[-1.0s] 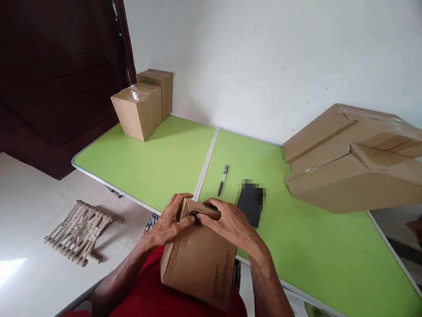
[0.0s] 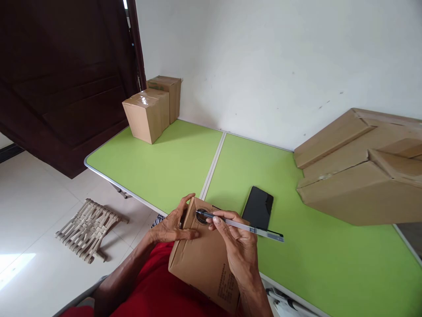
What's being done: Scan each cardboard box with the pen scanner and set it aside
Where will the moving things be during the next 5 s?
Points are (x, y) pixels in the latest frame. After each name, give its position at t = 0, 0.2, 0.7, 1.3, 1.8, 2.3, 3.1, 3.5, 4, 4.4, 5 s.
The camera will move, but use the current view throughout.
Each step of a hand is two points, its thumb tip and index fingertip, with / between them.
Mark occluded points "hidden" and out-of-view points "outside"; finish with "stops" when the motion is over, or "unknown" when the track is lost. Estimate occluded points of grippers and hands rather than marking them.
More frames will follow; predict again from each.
small cardboard box with printed text and round hole: (204, 257) (204, 257) (206, 256) (209, 247) (210, 251) (213, 251) (236, 241) (235, 239) (212, 259) (214, 257) (209, 259)
black and clear pen: (239, 225) (234, 226) (240, 223) (233, 178) (227, 181) stops
black smartphone: (258, 209) (258, 209) (258, 209) (258, 209) (260, 204) (262, 206) (212, 246) (204, 243) (279, 226) (271, 210) (262, 213)
right hand: (214, 217)/(213, 216) (209, 216)/(208, 214) (215, 220)/(215, 227) (225, 179)/(230, 184) (244, 197)/(267, 202) (246, 207)/(254, 209) (230, 235)/(197, 233) (223, 236)/(192, 236) (296, 222)/(258, 214) (281, 204)/(268, 206) (267, 216)/(266, 220)

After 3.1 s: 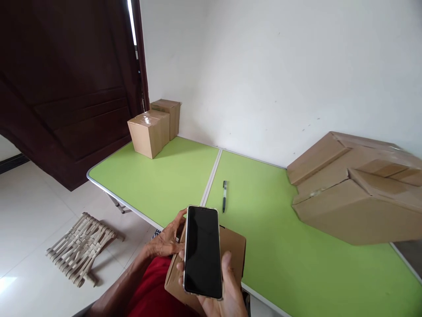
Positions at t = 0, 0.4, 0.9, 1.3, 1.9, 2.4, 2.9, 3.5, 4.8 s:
small cardboard box with printed text and round hole: (228, 251) (225, 247) (205, 268) (206, 264) (202, 266) (198, 265) (169, 245) (133, 158) (147, 143)
black smartphone: (202, 251) (197, 252) (264, 237) (265, 226) (258, 229) (257, 230) (257, 223) stops
left hand: (192, 248)/(191, 205) (193, 251)/(195, 205) (195, 249)/(192, 206) (196, 248)/(194, 205) (195, 249)/(192, 204) (195, 250)/(190, 205) (165, 205)/(176, 204) (134, 173)/(122, 169) (205, 178)/(189, 163)
right hand: (225, 250)/(193, 247) (218, 251)/(189, 251) (285, 236)/(252, 229) (276, 221)/(264, 222) (263, 233)/(263, 237) (262, 238)/(263, 246) (198, 258)/(215, 222) (142, 176)/(149, 166) outside

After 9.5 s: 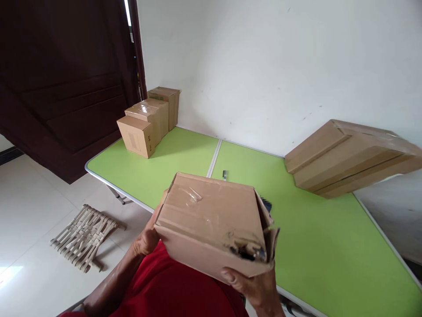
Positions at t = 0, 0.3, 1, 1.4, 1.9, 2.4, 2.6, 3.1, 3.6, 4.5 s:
cardboard box with torn corner: (214, 225) (194, 241) (204, 277) (199, 283) (190, 281) (198, 266) (200, 269) (202, 288) (199, 292) (197, 282)
black and clear pen: (225, 176) (225, 176) (225, 176) (225, 176) (225, 176) (225, 176) (231, 185) hidden outside (257, 204)
right hand: (220, 264)/(241, 209) (226, 240)/(206, 208) (233, 236)/(207, 216) (225, 253)/(214, 224) (220, 252)/(209, 221) (218, 185)/(221, 185) (218, 184)/(220, 190) (310, 270)/(295, 265) (267, 274)/(259, 272) (224, 195)/(228, 202)

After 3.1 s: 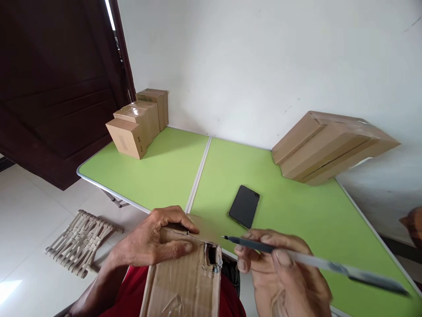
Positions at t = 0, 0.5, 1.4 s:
black and clear pen: (310, 262) (269, 272) (225, 190)
right hand: (275, 246)/(263, 244) (242, 255)/(233, 254) (213, 190)/(217, 196)

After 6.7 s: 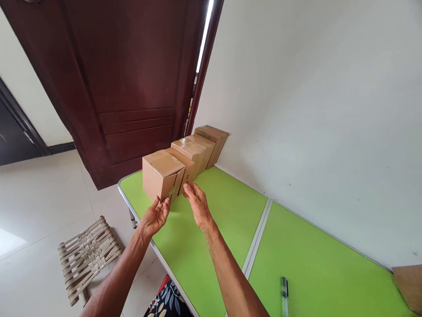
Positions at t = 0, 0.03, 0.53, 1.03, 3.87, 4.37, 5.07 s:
left hand: (161, 193)/(167, 194) (161, 191)/(166, 192) (202, 233)/(211, 233) outside outside unknown
right hand: (184, 184)/(181, 184) (185, 187)/(182, 187) outside outside unknown

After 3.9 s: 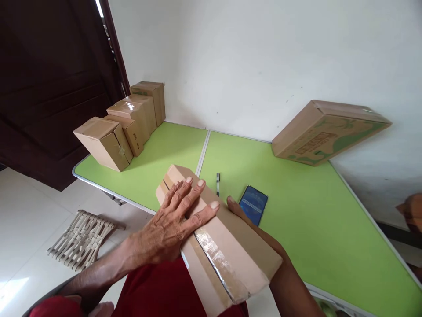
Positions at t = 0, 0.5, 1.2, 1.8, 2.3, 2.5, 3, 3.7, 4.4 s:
narrow cardboard box with white label: (218, 242) (190, 211) (179, 238) (197, 239) (196, 242) (195, 241) (195, 240) (192, 240) (191, 230)
black and clear pen: (218, 185) (218, 185) (218, 185) (218, 185) (218, 185) (218, 185) (224, 185) (238, 201) (218, 176)

